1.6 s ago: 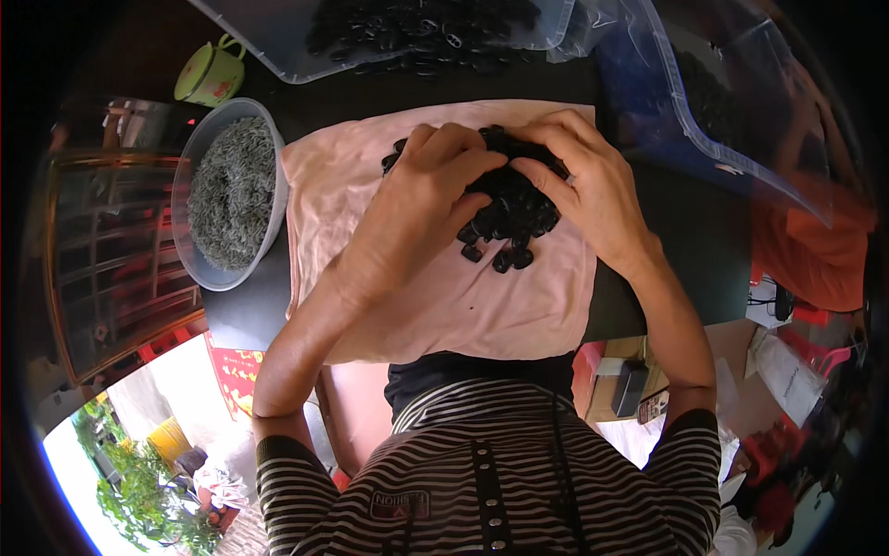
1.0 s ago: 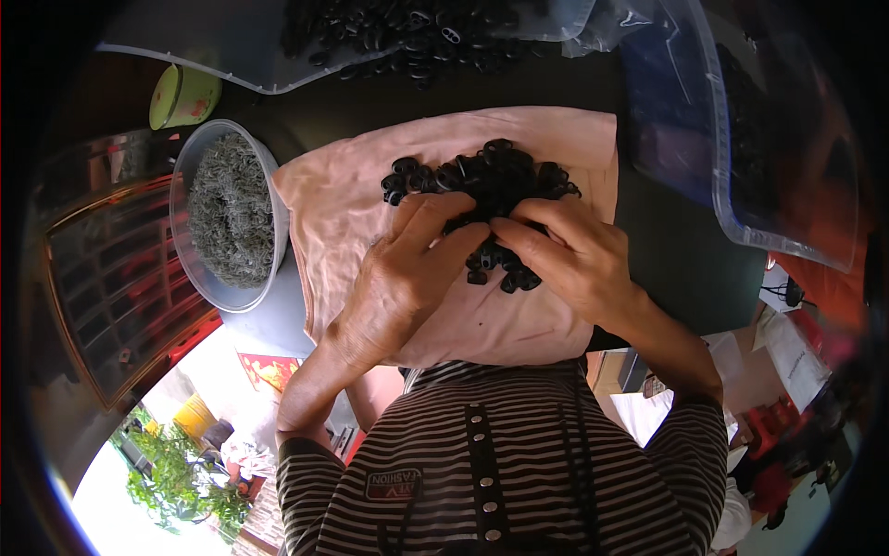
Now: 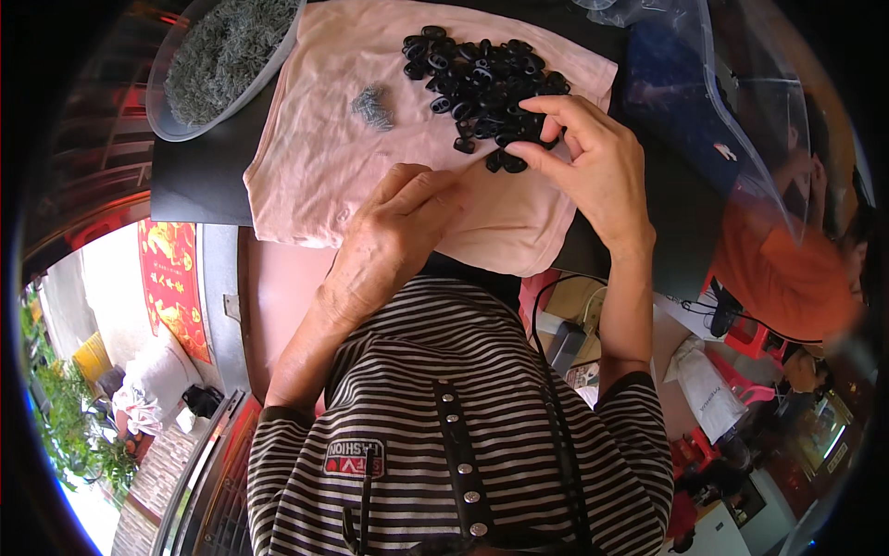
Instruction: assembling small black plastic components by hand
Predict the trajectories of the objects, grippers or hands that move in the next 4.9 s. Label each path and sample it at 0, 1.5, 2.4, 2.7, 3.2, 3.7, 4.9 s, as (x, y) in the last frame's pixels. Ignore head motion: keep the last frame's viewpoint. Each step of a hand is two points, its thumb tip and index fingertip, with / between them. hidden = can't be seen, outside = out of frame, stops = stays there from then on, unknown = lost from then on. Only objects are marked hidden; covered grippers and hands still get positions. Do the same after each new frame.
small black cord-lock plunger: hidden (413, 208) (340, 193) (361, 189) (369, 173) (384, 174) (390, 180)
left hand: (449, 217)/(462, 190) (402, 224)/(408, 195) (314, 198)/(343, 186) (344, 195)/(356, 165) (355, 182)/(372, 166) (365, 180)/(383, 171) (373, 186)/(393, 178)
right hand: (525, 144)/(535, 110) (435, 208)/(439, 195) (416, 161)/(417, 148) (422, 167)/(415, 156) (424, 159)/(418, 150) (411, 176)/(407, 165) (416, 182)/(413, 163)

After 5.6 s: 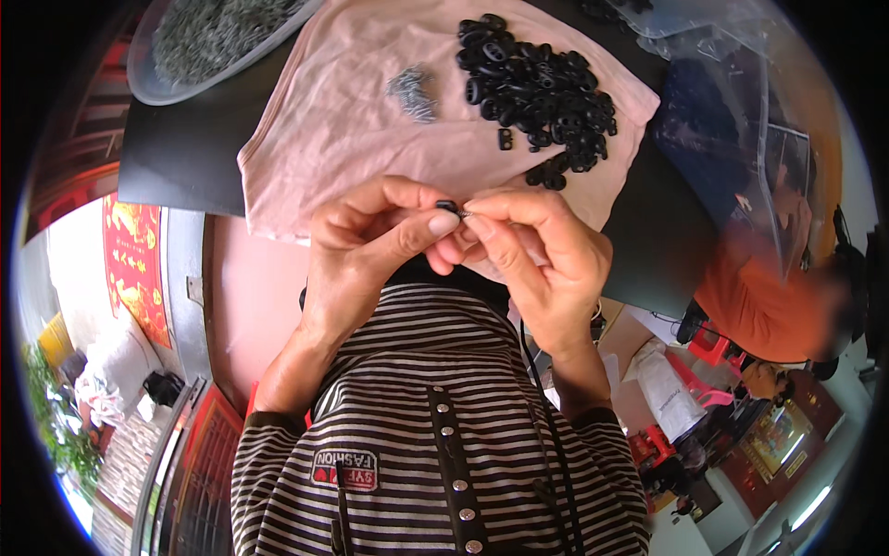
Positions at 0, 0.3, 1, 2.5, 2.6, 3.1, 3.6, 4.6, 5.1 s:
small black cord-lock plunger: (447, 207) (461, 212) (472, 199) (451, 172) (454, 177) (455, 179) (460, 183) (466, 193) (475, 177)
small metal spring: (463, 213) (475, 220) (491, 205) (473, 179) (477, 183) (475, 184) hidden hidden hidden
black oval cord-lock housing: hidden hidden hidden (523, 150) (521, 158) (496, 179) (486, 184) (485, 194) (495, 179)
left hand: (440, 217)/(448, 200) (457, 220)/(461, 208) (470, 216)/(471, 197) (446, 179)/(450, 180) (447, 183)/(452, 183) (452, 191)/(454, 183) (454, 201)/(458, 186) (457, 209)/(472, 189) (468, 194)/(485, 181)
right hand: (479, 222)/(482, 207) (490, 226)/(494, 209) (515, 133)/(538, 110) (519, 176)/(524, 120) (523, 183)/(518, 130) (499, 202)/(494, 153) (494, 207)/(488, 157) (499, 211)/(499, 176) (514, 192)/(518, 156)

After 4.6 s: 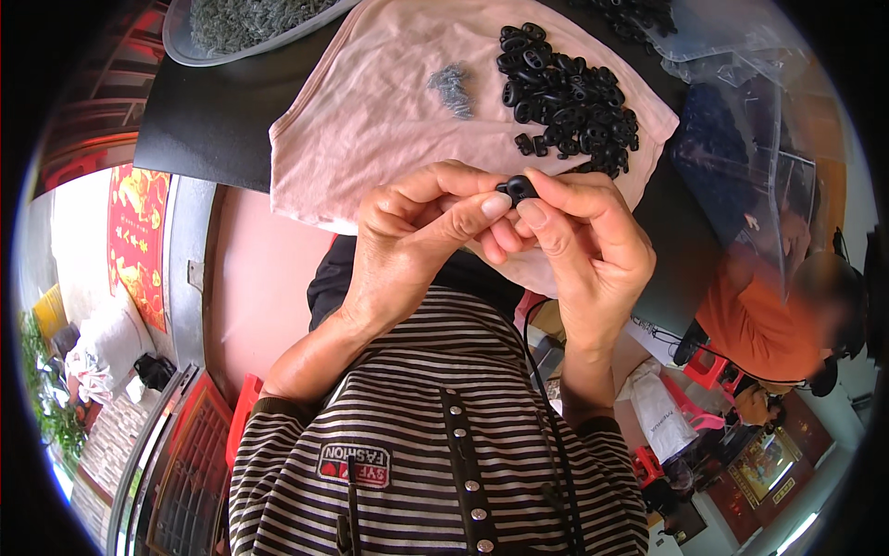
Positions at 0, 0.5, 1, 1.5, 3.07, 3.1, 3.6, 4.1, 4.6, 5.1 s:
small black cord-lock plunger: (501, 189) (513, 173) (512, 171) (501, 162) (518, 178) (518, 180) hidden hidden hidden hidden
black oval cord-lock housing: (521, 190) (533, 176) (535, 173) (534, 160) (524, 183) (524, 185) (523, 199) (770, 239) hidden hidden
left hand: (492, 203)/(506, 186) (506, 189)/(522, 179) (498, 180)/(515, 173) (485, 171)/(495, 165) (479, 175)/(496, 157) (476, 177)/(488, 151) (496, 214)/(504, 187) (488, 191)/(503, 164) (545, 155)/(536, 132) (552, 187)/(546, 161)
right hand: (533, 208)/(537, 174) (550, 191)/(557, 157) (553, 193)/(557, 159) (548, 180)/(547, 147) (513, 207)/(545, 158) (515, 210)/(547, 162) (520, 225)/(544, 185) (762, 242)/(783, 237) (733, 484)/(737, 469) outside

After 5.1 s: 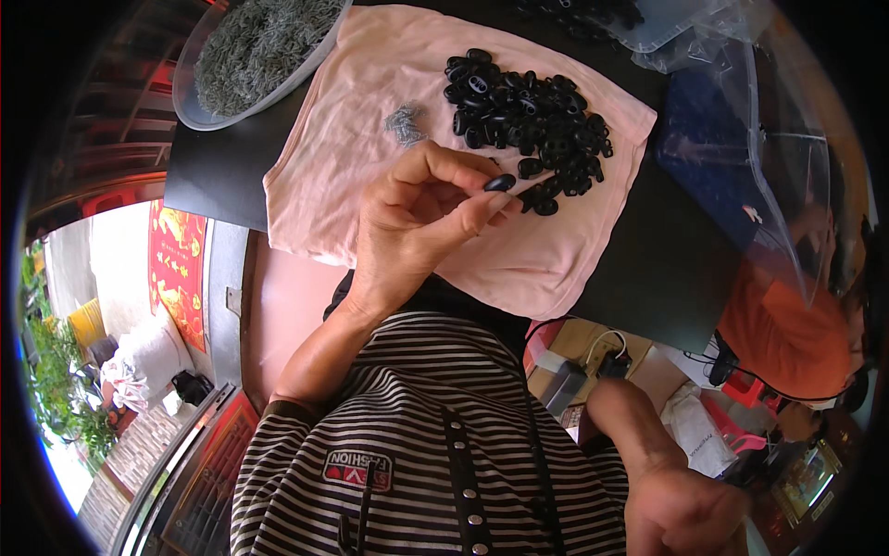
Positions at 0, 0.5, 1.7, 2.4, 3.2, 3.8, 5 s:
small black cord-lock plunger: (482, 168) (482, 168) (429, 250) (401, 225) (392, 182) (411, 191) (416, 198)
small metal spring: hidden hidden hidden (423, 158) (416, 181) (429, 188) (429, 198)
black oval cord-lock housing: (499, 183) (470, 201) stops
left hand: (497, 206)/(488, 181) (465, 196)/(463, 177) (427, 267)/(426, 245) (399, 237)/(395, 216) (388, 199)/(395, 184) (397, 197)/(419, 185) (403, 205)/(417, 192)
right hand: outside outside (451, 157)/(450, 151) (442, 161)/(443, 152) (435, 186)/(438, 174) (444, 195)/(447, 180) (440, 204)/(443, 187)

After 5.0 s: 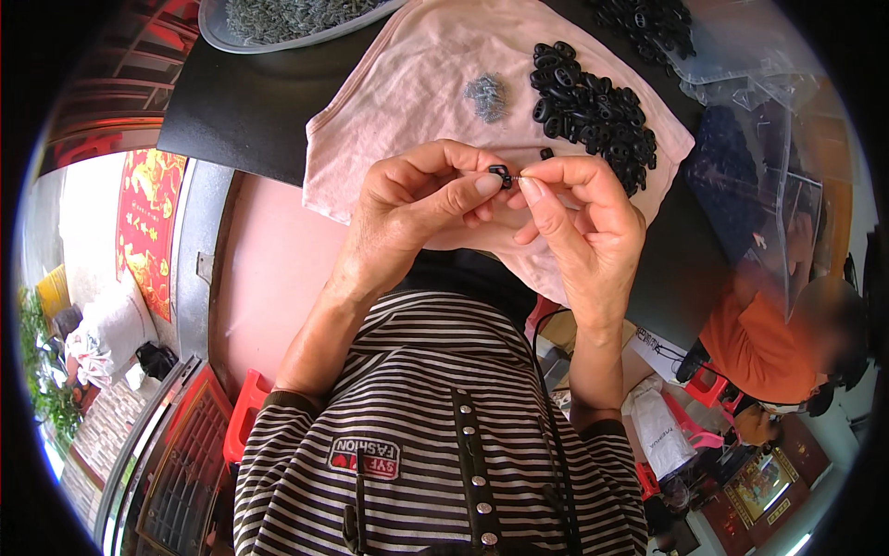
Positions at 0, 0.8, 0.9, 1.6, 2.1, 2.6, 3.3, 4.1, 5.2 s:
small black cord-lock plunger: (499, 175) (510, 175) (510, 168) (508, 170) (520, 246) (526, 279) (506, 209) (502, 201) (495, 190)
small metal spring: (515, 178) (522, 178) (527, 170) (526, 173) (535, 235) (541, 289) (524, 215) (520, 206) (512, 195)
black oval cord-lock housing: (524, 181) (524, 181) (524, 181) (524, 181) (524, 181) (523, 178) (560, 189) (554, 194) (529, 193)
left hand: (485, 180)/(497, 169) (501, 178)/(513, 170) (497, 172)/(509, 164) (497, 174)/(510, 159) (518, 257)/(523, 244) (519, 290)/(530, 280) (505, 221)/(508, 207) (500, 210)/(503, 200) (491, 203)/(495, 189)
right hand: (529, 187)/(531, 170) (531, 183)/(536, 170) (533, 182)/(539, 165) (533, 187)/(536, 167) (538, 260)/(544, 241) (535, 191)/(547, 166) (577, 193)/(565, 164) (563, 203)/(566, 180) (537, 208)/(540, 173)

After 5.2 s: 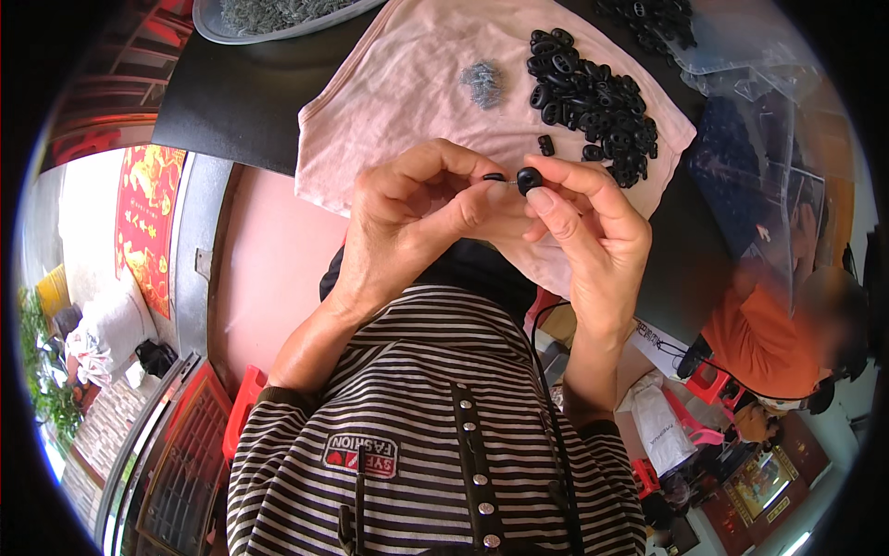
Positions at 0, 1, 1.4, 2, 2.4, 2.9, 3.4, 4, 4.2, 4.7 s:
small black cord-lock plunger: (493, 178) (511, 186) (516, 170) hidden hidden hidden hidden hidden hidden hidden
black oval cord-lock housing: (529, 181) (534, 181) (537, 170) (553, 182) (557, 199) (553, 207) (566, 191) (632, 208) (825, 248) hidden
left hand: (489, 191)/(493, 176) (494, 187)/(508, 177) (501, 178)/(519, 166) (512, 182)/(527, 183) (514, 216)/(531, 174) (519, 226)/(530, 202) (529, 199)/(538, 165) (556, 234)/(560, 218) (547, 215)/(557, 198) (524, 145)/(536, 128)
right hand: (537, 196)/(540, 160) (544, 198)/(544, 165) (549, 187)/(548, 153) (540, 205)/(565, 159) (540, 222)/(565, 175) (536, 233)/(558, 200) (566, 209)/(571, 182) (625, 225)/(637, 201) (814, 260)/(823, 261) (783, 340)/(778, 314)

